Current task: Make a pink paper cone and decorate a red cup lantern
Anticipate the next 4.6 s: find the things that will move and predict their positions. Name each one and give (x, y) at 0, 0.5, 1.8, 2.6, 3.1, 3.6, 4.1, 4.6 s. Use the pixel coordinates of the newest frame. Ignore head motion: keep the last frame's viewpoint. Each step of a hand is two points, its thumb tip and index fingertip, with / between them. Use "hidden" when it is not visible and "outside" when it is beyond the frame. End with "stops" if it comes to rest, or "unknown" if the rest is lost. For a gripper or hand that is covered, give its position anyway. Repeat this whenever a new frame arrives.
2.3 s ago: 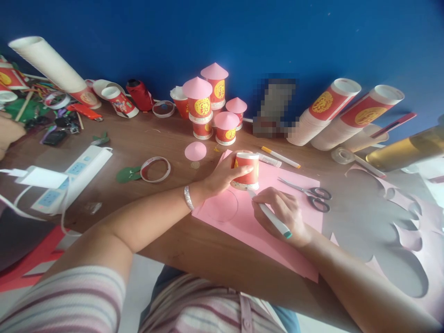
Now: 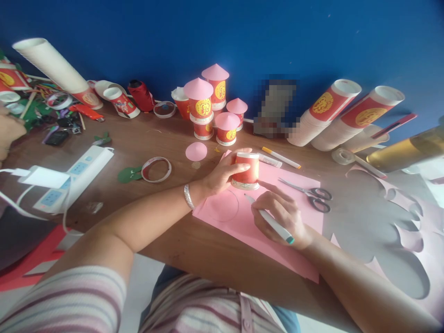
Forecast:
left hand: (248, 165)/(252, 153) (257, 172)/(252, 154) (256, 167)/(255, 158) (252, 164)/(253, 161) unknown
right hand: (258, 208)/(253, 215) (256, 211)/(252, 219) (261, 203)/(258, 209) (264, 203)/(260, 210) (263, 202)/(260, 208) (262, 201)/(257, 207) (260, 206)/(256, 211) (263, 203)/(258, 208)

